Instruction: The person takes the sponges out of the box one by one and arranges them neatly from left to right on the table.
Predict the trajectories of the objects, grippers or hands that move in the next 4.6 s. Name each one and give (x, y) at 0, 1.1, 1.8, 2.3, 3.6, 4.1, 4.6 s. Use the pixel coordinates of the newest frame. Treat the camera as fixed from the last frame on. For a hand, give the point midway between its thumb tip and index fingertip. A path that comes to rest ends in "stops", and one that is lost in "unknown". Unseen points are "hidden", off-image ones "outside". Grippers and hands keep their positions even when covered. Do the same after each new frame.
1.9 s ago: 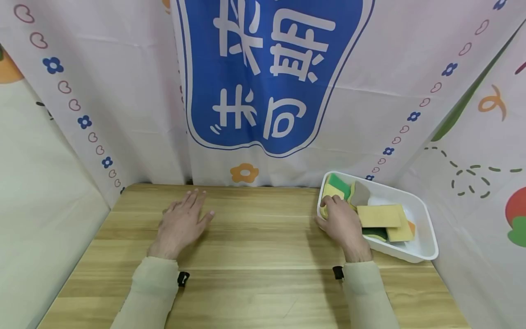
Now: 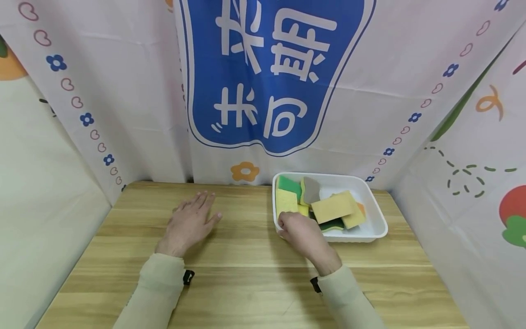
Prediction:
white plastic tray: (329, 207) (326, 207) (325, 207) (322, 207) (278, 203) stops
pale yellow flat sponge: (286, 203) (286, 203) (286, 203) (286, 203) (286, 203) (243, 206) (242, 210)
right hand: (274, 232) (336, 195) (358, 198) (361, 196) (319, 192) stops

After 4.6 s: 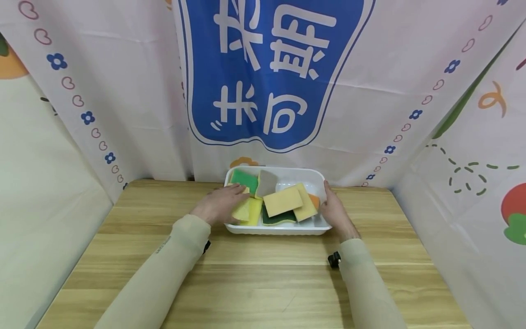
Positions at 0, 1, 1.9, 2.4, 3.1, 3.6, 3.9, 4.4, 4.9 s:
pale yellow flat sponge: (242, 207) (242, 193) (240, 187) (222, 189) (203, 193) (190, 200) (183, 207) (178, 214) (173, 223)
left hand: (238, 208) (242, 200) (229, 186) (209, 188) (190, 193) (180, 201) (172, 208) (170, 215) (171, 228)

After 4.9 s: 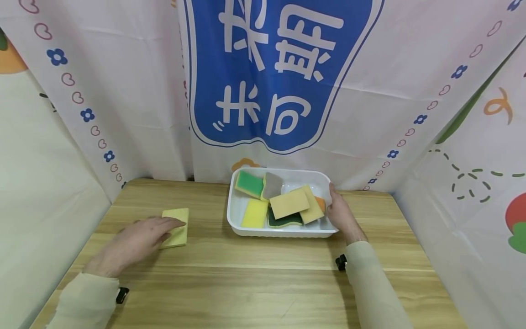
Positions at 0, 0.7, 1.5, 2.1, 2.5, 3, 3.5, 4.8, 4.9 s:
pale yellow flat sponge: (174, 228) (176, 230) (169, 243) (155, 242) stops
left hand: (171, 229) (181, 223) (174, 235) (183, 230) (207, 211) (232, 199) (239, 190) (245, 183) (245, 184)

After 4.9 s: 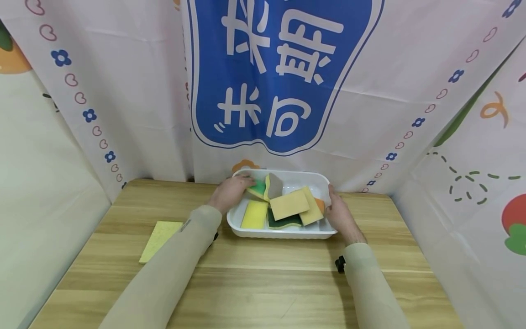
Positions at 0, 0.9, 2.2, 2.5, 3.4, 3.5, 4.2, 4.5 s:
green-topped yellow sponge: (256, 188) (256, 191) (236, 192) (224, 192) (209, 203) (209, 204) (204, 215) (200, 218)
left hand: (245, 185) (240, 190) (220, 193) (209, 194) (193, 210) (193, 211) (185, 220) (180, 225)

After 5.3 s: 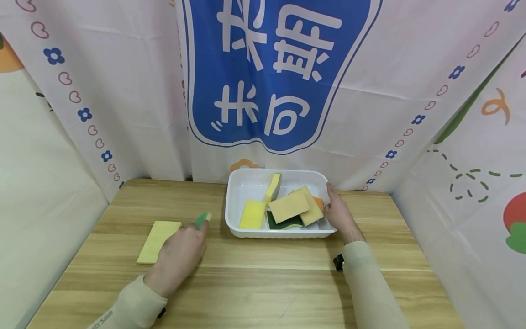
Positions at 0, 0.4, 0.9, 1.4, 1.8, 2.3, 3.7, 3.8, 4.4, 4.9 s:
green-topped yellow sponge: (201, 223) (199, 226) (192, 229) (187, 229) (177, 236) stops
left hand: (195, 230) (199, 233) (192, 239) (188, 240) (196, 239) (216, 224) (250, 217) stops

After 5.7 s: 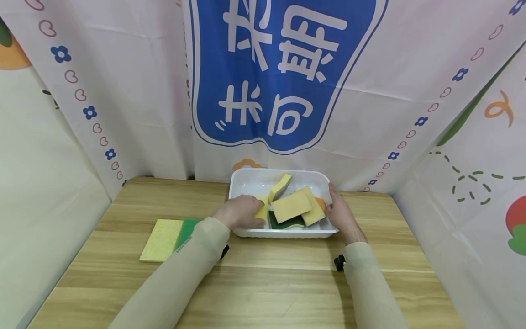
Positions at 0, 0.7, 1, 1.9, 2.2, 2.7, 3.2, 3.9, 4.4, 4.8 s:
bright yellow sponge: (261, 210) (262, 206) (261, 203) (261, 199) (261, 199) (261, 210) (266, 229) (265, 251) (259, 255) (254, 255)
left hand: (257, 216) (259, 205) (257, 201) (249, 200) (248, 203) (246, 213) (248, 233) (249, 256) (245, 262) (236, 265)

